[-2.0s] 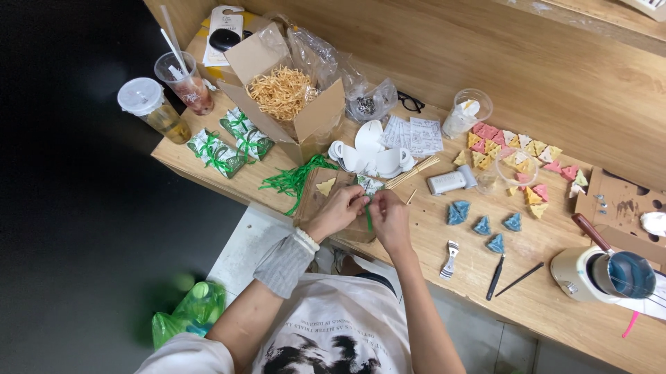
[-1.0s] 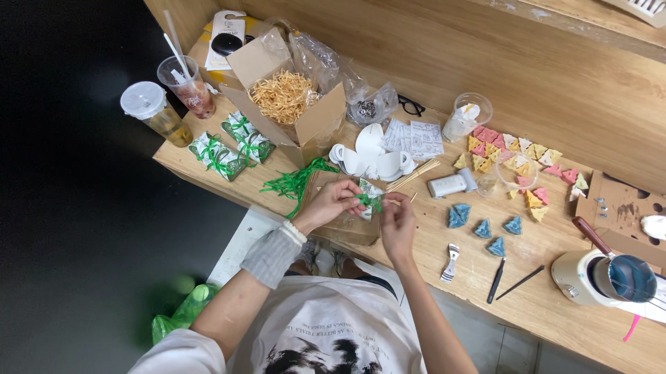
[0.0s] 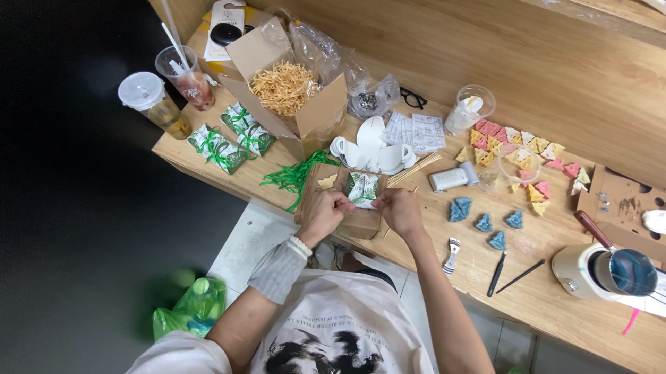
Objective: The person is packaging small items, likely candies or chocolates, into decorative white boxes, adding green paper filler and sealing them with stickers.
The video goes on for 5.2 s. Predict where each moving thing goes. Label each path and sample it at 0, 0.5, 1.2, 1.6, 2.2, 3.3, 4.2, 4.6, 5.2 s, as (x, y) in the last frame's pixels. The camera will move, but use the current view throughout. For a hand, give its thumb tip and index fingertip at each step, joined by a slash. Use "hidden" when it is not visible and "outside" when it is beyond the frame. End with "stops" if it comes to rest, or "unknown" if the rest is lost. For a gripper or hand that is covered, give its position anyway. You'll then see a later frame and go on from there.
green ribbon: (363, 197) (366, 196) (369, 203) (369, 206) (370, 215) (366, 215) (364, 211) (359, 210) (363, 205)
left hand: (354, 208)/(347, 207) (349, 201)/(346, 201) (363, 204)/(366, 202) (363, 208)/(369, 200) (367, 211)/(364, 208) (358, 216)/(354, 213) (355, 214)/(349, 215) (354, 214)/(349, 214) (348, 204)/(343, 203)
right hand: (375, 202)/(378, 202) (387, 198)/(389, 197) (377, 212)/(380, 208) (375, 206)/(374, 198) (371, 207)/(370, 205) (365, 217)/(365, 205) (363, 217)/(366, 209) (369, 212)/(366, 213) (381, 211)/(381, 210)

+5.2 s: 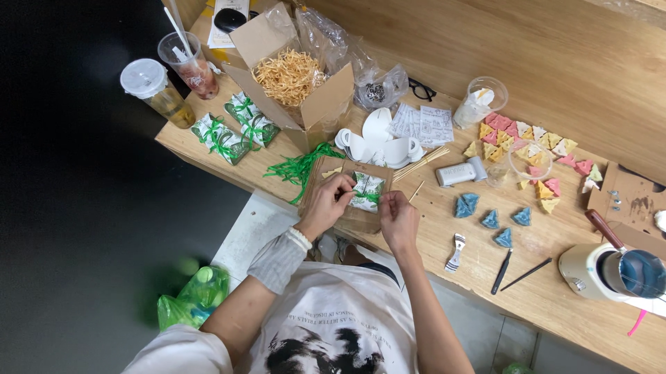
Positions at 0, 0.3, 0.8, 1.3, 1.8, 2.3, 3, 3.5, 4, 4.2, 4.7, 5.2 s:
left hand: (351, 193)/(346, 192) (348, 194)/(345, 204) (352, 198)/(352, 202) (341, 200)/(339, 202) (350, 200)/(356, 183) (349, 191)/(356, 187) (360, 195)/(356, 188) (346, 195)/(354, 179) (356, 182)/(356, 178) (356, 184)/(355, 181) (363, 192)/(352, 171) (368, 190)/(360, 173)
right hand: (384, 200)/(384, 200) (370, 200)/(371, 190) (361, 200)/(364, 195) (366, 199)/(368, 191) (370, 197)/(369, 190) (378, 203)/(374, 194) (370, 208)/(367, 209) (391, 201)/(388, 191) (376, 195)/(376, 193) (378, 197)/(378, 193) (373, 203)/(377, 203) (369, 207)/(374, 209)

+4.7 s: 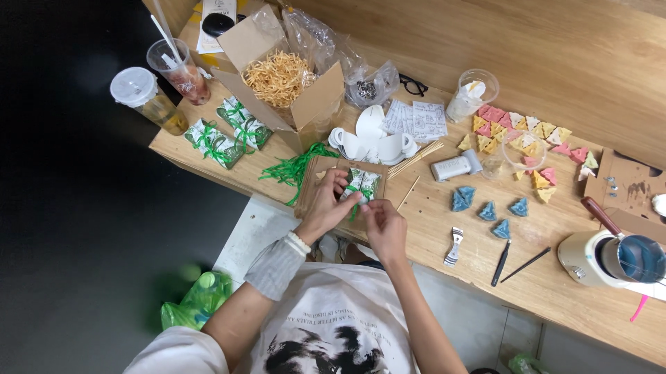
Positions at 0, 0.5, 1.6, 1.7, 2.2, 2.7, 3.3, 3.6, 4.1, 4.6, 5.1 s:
green and white gift box: (361, 186) (362, 187) (366, 187) (365, 187) (363, 189) (362, 188) (350, 187) (259, 175) (258, 175) (259, 160) (259, 160)
green ribbon: (359, 192) (362, 191) (366, 192) (367, 192) (363, 193) (362, 194) (350, 194) (260, 181) (258, 179) (258, 161) (258, 161)
left hand: (357, 196)/(345, 176) (362, 193)/(354, 177) (361, 193)/(356, 187) (359, 197)/(355, 188) (351, 186)/(350, 184) (349, 182)/(349, 180) (333, 198)/(329, 197) (246, 188)/(246, 189) (245, 182)/(239, 180) (267, 175)/(261, 164) (303, 192)/(303, 185)
right hand: (367, 207)/(372, 206) (363, 211)/(369, 213) (376, 197)/(376, 194) (379, 196)/(379, 193) (376, 196)/(377, 191) (375, 203)/(374, 200) (367, 206)/(367, 200) (367, 206)/(367, 199) (374, 214)/(373, 211) (420, 157)/(421, 166) (415, 137)/(422, 137)

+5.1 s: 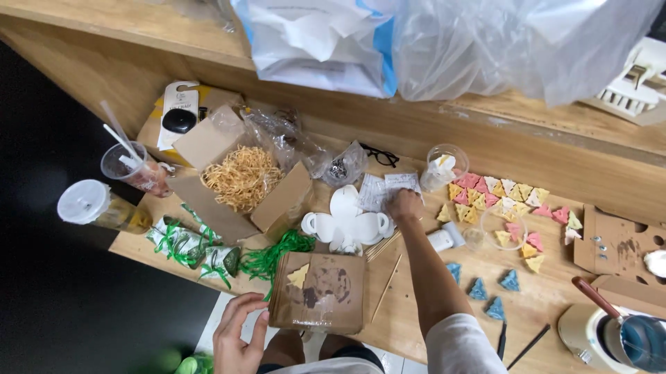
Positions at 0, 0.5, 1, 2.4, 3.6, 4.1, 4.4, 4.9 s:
small printed translucent bag: (402, 186) (402, 175) (383, 180) (266, 344) (292, 321) (277, 326) (289, 317) (281, 324)
left hand: (264, 312)/(264, 303) (281, 304)/(283, 296) (305, 318)/(304, 311) (273, 329)/(278, 303) (260, 336)/(228, 295) (237, 320)/(259, 282) (251, 309)/(271, 285) (273, 343)/(236, 284)
right hand: (393, 199)/(400, 197) (397, 188)/(400, 188) (397, 189)/(403, 190) (288, 331)/(297, 313) (314, 322)/(310, 312) (311, 328)/(297, 308) (316, 336)/(302, 308) (308, 329)/(292, 321)

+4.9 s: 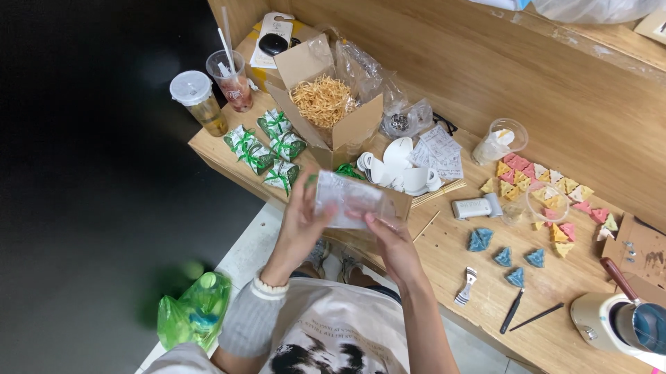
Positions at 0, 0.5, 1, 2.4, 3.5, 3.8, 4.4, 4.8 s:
yellow cheese-shaped triangle: (356, 191) (356, 191) (350, 197) hidden (349, 214) (357, 209) (367, 218) (388, 218)
small printed translucent bag: (351, 203) (333, 204) (316, 204) (364, 204) (353, 196) (353, 189) (358, 204) (371, 204)
left hand: (343, 214)/(317, 166) (327, 234)/(320, 171) (312, 230)/(298, 168) (366, 230)/(349, 169) (334, 195)/(342, 186) (335, 198)/(341, 185) (348, 180)/(342, 148) (358, 213)/(369, 168)
right hand: (368, 217)/(351, 213) (398, 206)/(395, 196) (348, 206)/(345, 188) (367, 219)/(359, 209) (409, 192)/(405, 185) (392, 193)/(391, 185) (378, 197)/(381, 176) (403, 197)/(401, 178)

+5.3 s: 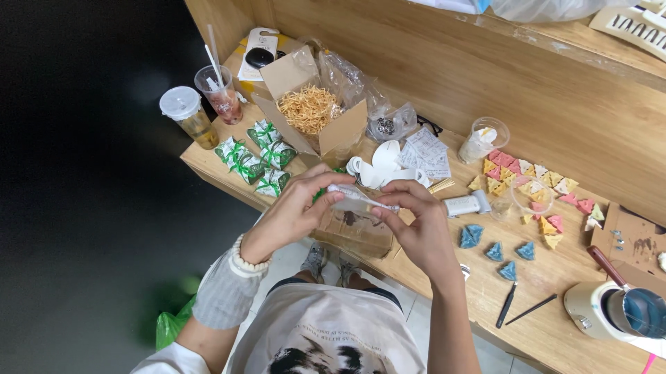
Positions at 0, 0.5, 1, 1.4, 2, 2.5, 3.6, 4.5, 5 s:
yellow cheese-shaped triangle: (366, 218) (353, 217) hidden hidden hidden hidden (429, 232) (342, 252) (352, 212)
small printed translucent bag: (360, 199) (348, 202) (352, 205) (346, 228) (356, 224) (351, 222) (426, 234) (336, 254) (354, 212)
white petal-shaped box template: (386, 169) (386, 169) (386, 169) (386, 169) (386, 169) (386, 169) (382, 171) (356, 195) (348, 209)
left hand: (341, 197)/(350, 180) (354, 202)/(359, 196) (320, 186)/(368, 203) (351, 219)/(367, 211) (352, 217)/(364, 213) (350, 217)/(361, 209) (355, 174)/(354, 174) (353, 257)/(356, 238) (342, 250)/(349, 232)
right hand: (377, 212)/(379, 198) (376, 206)/(375, 198) (374, 211)/(369, 202) (359, 255)/(354, 246) (369, 216)/(373, 203) (369, 220)/(371, 211) (434, 237)/(426, 235) (361, 251)/(349, 239) (360, 208)/(360, 198)

